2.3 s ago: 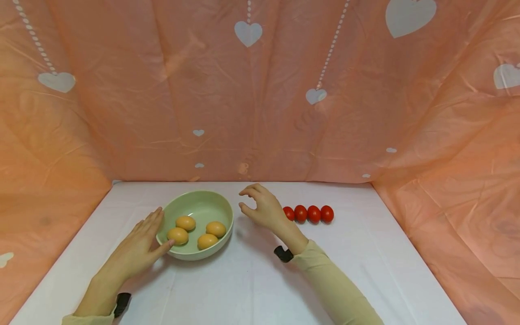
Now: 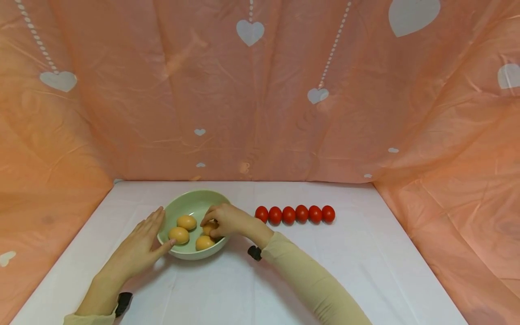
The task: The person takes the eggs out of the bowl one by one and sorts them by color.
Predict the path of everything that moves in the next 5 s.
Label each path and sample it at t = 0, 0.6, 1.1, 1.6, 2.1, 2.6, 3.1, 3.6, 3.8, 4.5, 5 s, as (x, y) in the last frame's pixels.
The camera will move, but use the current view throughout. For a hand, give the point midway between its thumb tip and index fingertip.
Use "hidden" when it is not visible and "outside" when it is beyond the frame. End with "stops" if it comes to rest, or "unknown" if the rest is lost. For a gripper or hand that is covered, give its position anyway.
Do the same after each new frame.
tan egg: (211, 229) (209, 224) (208, 219) (223, 212) (241, 212) (249, 223) (252, 238) (261, 247) stops
right hand: (203, 230) (201, 224) (203, 219) (217, 211) (236, 212) (243, 222) (246, 234) (254, 242) stops

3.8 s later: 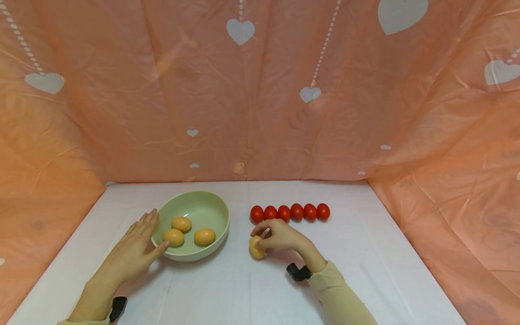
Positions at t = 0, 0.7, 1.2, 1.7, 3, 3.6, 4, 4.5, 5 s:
tan egg: (258, 247) (257, 247) (256, 246) (255, 245) (237, 249) stops
right hand: (252, 242) (252, 239) (252, 238) (251, 239) (247, 217) (217, 219) (202, 228) (198, 235) (197, 238)

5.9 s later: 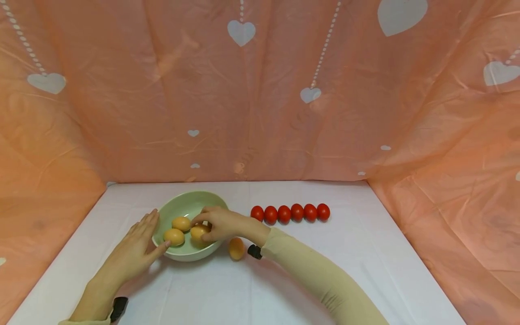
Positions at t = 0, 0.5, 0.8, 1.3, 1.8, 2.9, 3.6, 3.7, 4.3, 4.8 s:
tan egg: (200, 234) (203, 222) (210, 216) (227, 214) (242, 218) (254, 246) stops
right hand: (193, 233) (196, 222) (204, 216) (221, 213) (236, 217) (249, 243) (246, 245) (246, 245) (247, 243) (248, 229)

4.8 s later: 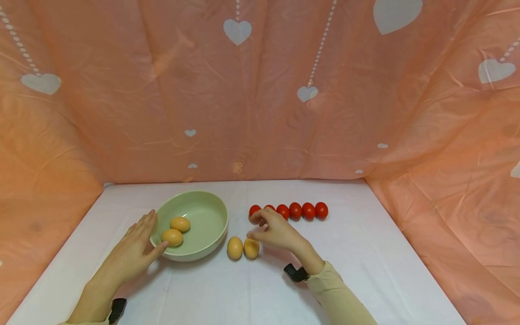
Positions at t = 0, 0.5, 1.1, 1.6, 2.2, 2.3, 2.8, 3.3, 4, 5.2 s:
tan egg: (180, 224) (180, 224) (180, 224) (180, 224) (180, 225) (179, 225) (181, 227) (188, 223) (199, 218) (259, 218)
right hand: (246, 228) (220, 216) (195, 216) (185, 221) (175, 227) (175, 227) (177, 228) (183, 225) (192, 220) (254, 220)

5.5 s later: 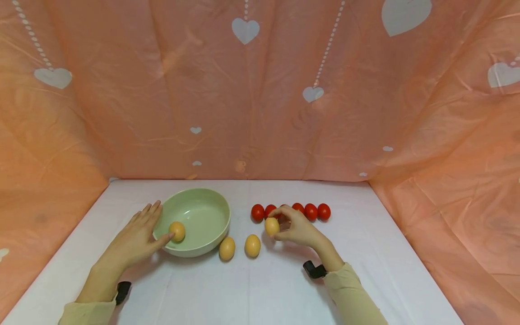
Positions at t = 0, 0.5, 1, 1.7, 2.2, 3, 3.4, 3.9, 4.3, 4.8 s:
tan egg: (272, 227) (270, 243) (269, 245) stops
right hand: (267, 228) (266, 244) (262, 247) (260, 246) (260, 245) (245, 220) (223, 213) (194, 218) (183, 222) (177, 223)

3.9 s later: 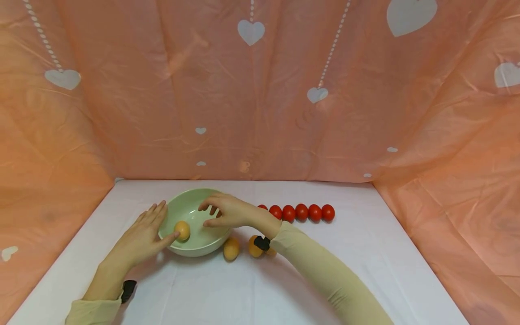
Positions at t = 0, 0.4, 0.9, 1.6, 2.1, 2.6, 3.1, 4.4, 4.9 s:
tan egg: (182, 231) (182, 231) (182, 231) (181, 231) (184, 234) (188, 231) (193, 222) (240, 206) (264, 215)
right hand: (199, 218) (188, 221) (182, 223) (179, 231) (180, 233) (184, 230) (190, 221) (237, 205) (262, 216)

